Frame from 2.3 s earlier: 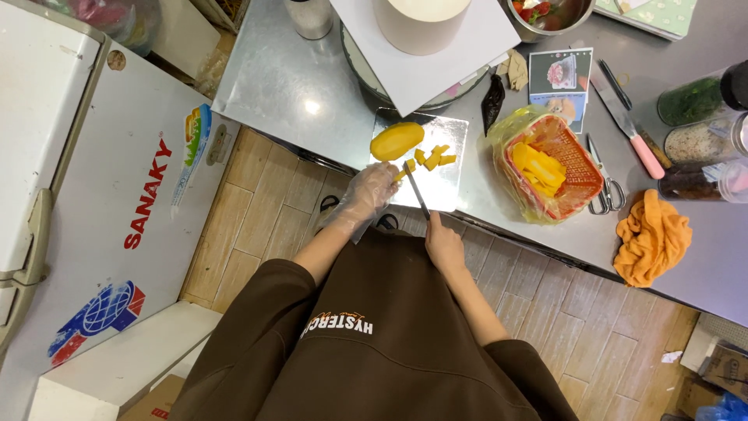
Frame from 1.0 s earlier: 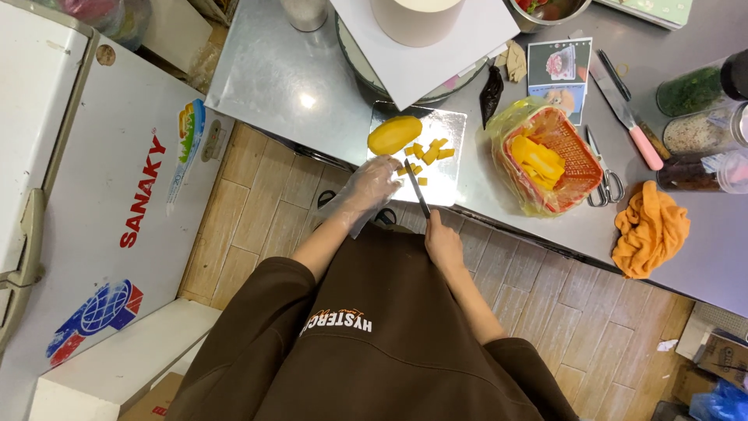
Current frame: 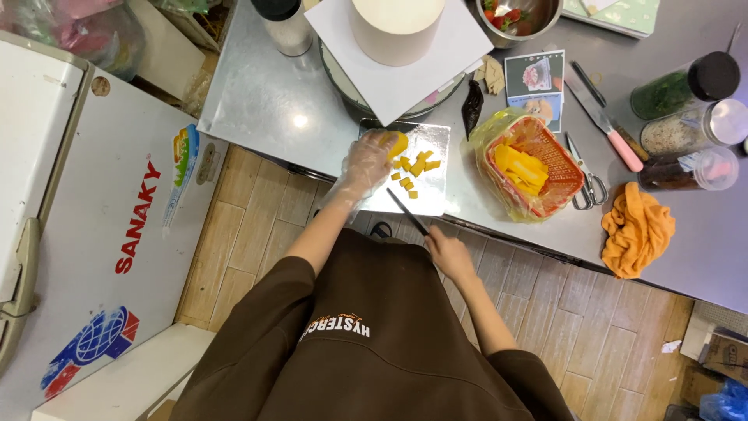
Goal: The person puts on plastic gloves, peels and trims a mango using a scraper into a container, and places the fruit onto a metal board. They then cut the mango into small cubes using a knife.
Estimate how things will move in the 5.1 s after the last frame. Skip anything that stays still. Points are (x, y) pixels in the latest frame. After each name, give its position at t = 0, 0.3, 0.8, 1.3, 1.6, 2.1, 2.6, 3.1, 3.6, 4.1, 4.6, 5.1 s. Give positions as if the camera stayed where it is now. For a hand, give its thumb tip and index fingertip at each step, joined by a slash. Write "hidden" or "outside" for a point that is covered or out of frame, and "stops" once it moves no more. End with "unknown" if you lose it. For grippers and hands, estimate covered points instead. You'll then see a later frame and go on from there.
black-handled kitchen knife: (411, 216) (413, 206) (404, 182) (402, 182) (402, 171) (395, 171) (400, 169) (400, 183) (395, 180) (391, 178) (387, 170) (388, 180)
peeled mango half: (394, 144) (385, 157) (385, 167) (388, 173) (389, 163) (383, 168) (387, 167) (389, 180) (381, 167) stops
left hand: (388, 162)/(391, 134) (382, 174)/(383, 139) (381, 197)/(391, 161) (391, 202)/(386, 165) (387, 195)/(383, 157) (390, 198)/(385, 159) (394, 191)/(391, 155) (379, 180)/(395, 172) (368, 166)/(376, 160) (379, 188)/(382, 168) (383, 193)/(381, 173) (380, 189)/(374, 168)
right hand: (428, 237)/(431, 232) (422, 226)/(425, 224) (408, 205)/(415, 192) (406, 208)/(413, 198) (404, 200)/(413, 191) (398, 196)/(407, 184) (404, 194)/(410, 188) (401, 195)/(407, 184) (404, 206)/(408, 195) (399, 205)/(406, 195) (392, 196)/(399, 189) (398, 205)/(403, 198)

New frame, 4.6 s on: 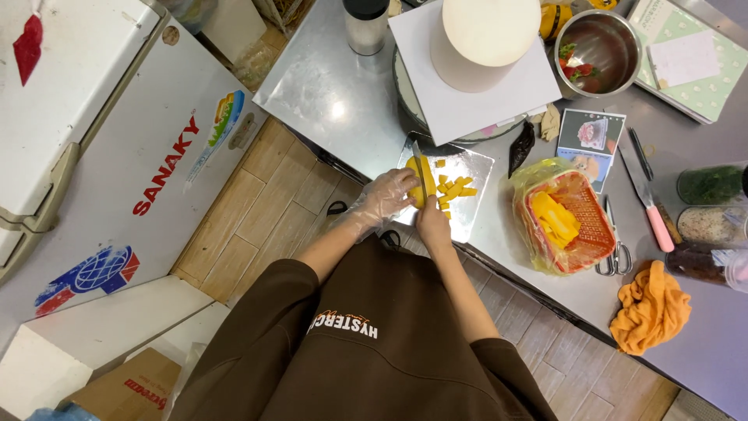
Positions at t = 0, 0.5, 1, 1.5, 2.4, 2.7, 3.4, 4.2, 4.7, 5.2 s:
black-handled kitchen knife: (423, 180) (423, 191) (419, 179) (419, 170) (459, 219) (447, 228) (447, 221) (445, 213) (435, 200) (433, 175)
peeled mango half: (420, 181) (421, 176) (422, 172) (423, 165) (423, 183) (426, 185) (427, 186) (426, 184) stops
left hand: (415, 202)/(418, 182) (412, 198)/(411, 175) (412, 202)/(410, 182) (405, 196)/(412, 181) (403, 181)/(429, 164) (417, 198)/(422, 167) (420, 197)/(424, 168) (412, 197)/(424, 166) stops
right hand: (422, 207)/(430, 201) (427, 218)/(434, 212) (420, 206)/(426, 199) (421, 204)/(428, 195) (455, 243)/(456, 243) (448, 253)/(453, 253) (450, 248)/(456, 247) (445, 240)/(451, 240) (434, 229)/(439, 227) (431, 204)/(440, 197)

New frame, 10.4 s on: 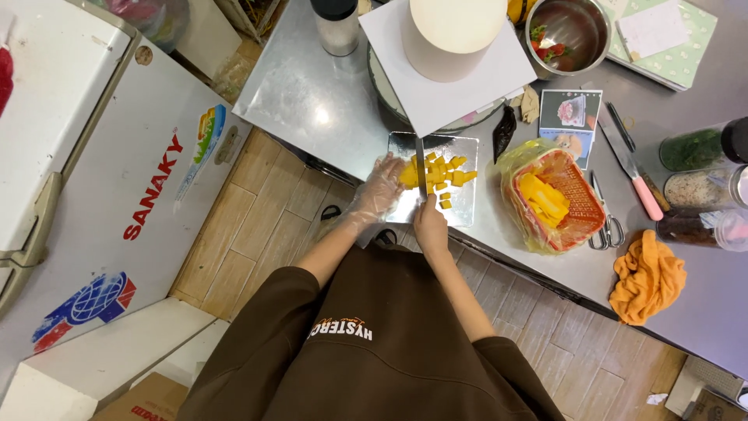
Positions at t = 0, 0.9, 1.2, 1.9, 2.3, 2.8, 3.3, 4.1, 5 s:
black-handled kitchen knife: (422, 177) (418, 181) (415, 182) (416, 184) (415, 183) (417, 179) (413, 183) (412, 180) (402, 184)
left hand: (406, 185)/(407, 163) (400, 182)/(399, 168) (400, 183)/(405, 169) (403, 179)/(410, 161) (402, 179)/(412, 164) (404, 192)/(406, 171) (400, 188)/(401, 175) stops
right hand: (420, 207)/(428, 201) (416, 205)/(425, 195) (413, 207)/(421, 198) (412, 209)/(419, 204) (412, 208)/(420, 203) (417, 209)/(425, 202) (413, 214)/(421, 206) (413, 210)/(421, 204) (404, 214)/(411, 206)

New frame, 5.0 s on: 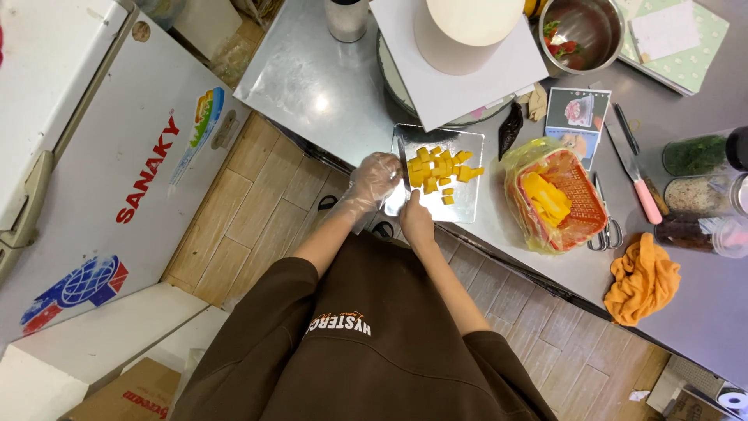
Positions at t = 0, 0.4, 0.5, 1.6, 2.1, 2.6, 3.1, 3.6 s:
black-handled kitchen knife: (406, 175) (408, 181) (413, 182) (415, 206) (419, 207) (503, 254) (552, 252) (555, 274)
small mango scrap: (394, 174) (398, 142) (399, 139) (404, 150) (407, 155) hidden hidden hidden
left hand: (402, 170)/(402, 162) (397, 144)/(399, 138) (397, 142)/(403, 131) (394, 147)/(405, 142) (403, 160)/(410, 154) (520, 190)/(524, 186) (544, 192)/(570, 194) (531, 209)/(557, 208)
right hand: (406, 205)/(414, 197) (409, 206)/(415, 202) (412, 207)/(418, 204) (417, 213)/(419, 211) (422, 213)/(417, 206) (499, 263)/(499, 249) (531, 272)/(573, 268) (534, 302)/(572, 294)

